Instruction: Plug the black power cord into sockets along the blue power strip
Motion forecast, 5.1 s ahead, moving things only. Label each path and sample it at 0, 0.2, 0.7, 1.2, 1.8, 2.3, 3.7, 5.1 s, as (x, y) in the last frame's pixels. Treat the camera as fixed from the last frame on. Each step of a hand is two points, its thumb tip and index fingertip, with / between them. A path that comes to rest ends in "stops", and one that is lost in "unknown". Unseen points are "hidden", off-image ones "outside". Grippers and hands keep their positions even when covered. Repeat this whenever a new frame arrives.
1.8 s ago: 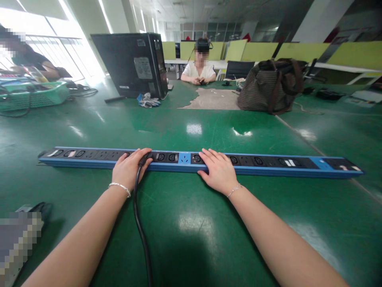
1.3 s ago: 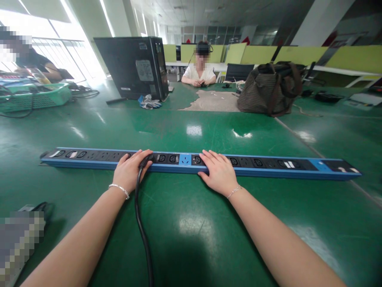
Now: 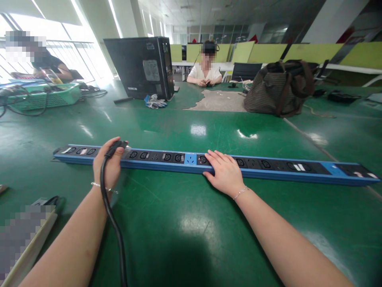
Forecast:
black power cord with plug: (142, 211) (142, 211) (169, 211) (177, 213) (179, 215) (182, 216) (184, 212) (237, 219)

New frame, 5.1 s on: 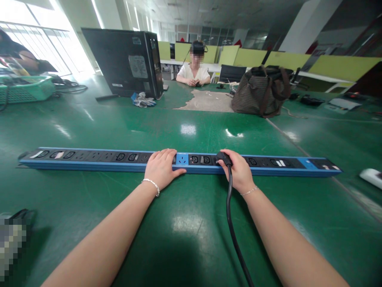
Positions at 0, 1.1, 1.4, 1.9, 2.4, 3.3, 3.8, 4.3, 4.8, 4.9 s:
black power cord with plug: (229, 215) (226, 216) (226, 216) (226, 215) (227, 216) (271, 214) (297, 213) (294, 214) (286, 218) (285, 218)

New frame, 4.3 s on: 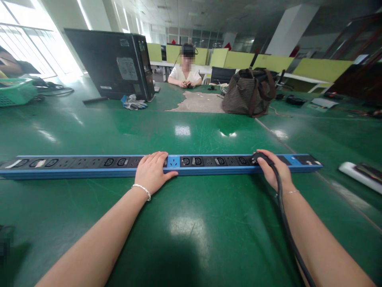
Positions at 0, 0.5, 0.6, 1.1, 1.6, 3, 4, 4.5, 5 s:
black power cord with plug: (282, 210) (275, 214) (274, 214) (274, 216) (275, 214) (317, 206) (313, 209) (310, 210) (308, 210)
right hand: (259, 158)/(257, 152) (255, 163)/(252, 155) (255, 163)/(252, 155) (255, 163)/(252, 155) (252, 163)/(253, 154) (288, 157)/(285, 155) unknown

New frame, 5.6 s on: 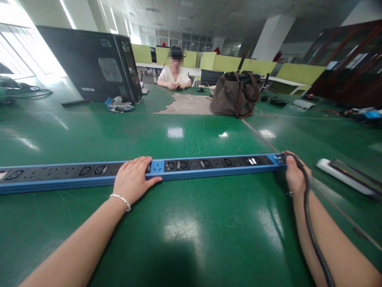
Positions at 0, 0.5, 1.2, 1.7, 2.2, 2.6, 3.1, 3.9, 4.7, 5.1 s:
black power cord with plug: (306, 206) (298, 206) (301, 208) (298, 209) (299, 208) (299, 209) (294, 209) (290, 211) stops
right hand: (290, 158)/(287, 153) (279, 158)/(276, 154) (278, 158)/(277, 154) (277, 159)/(277, 154) (285, 157)/(282, 153) (278, 156)/(274, 153) (274, 156)/(271, 153) (269, 160)/(269, 154) stops

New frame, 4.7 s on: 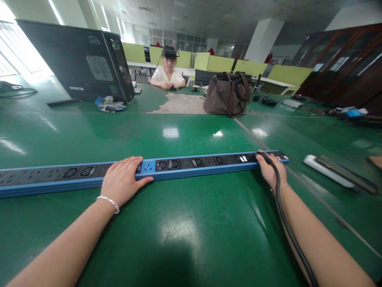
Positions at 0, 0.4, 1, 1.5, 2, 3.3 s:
black power cord with plug: (280, 207) (278, 207) (292, 201) (266, 206) (255, 206) (251, 212)
right hand: (258, 156)/(259, 152) (260, 157)/(258, 152) (277, 152)/(273, 148) (243, 155)/(243, 148) (232, 157)/(231, 153) (230, 160)/(230, 154)

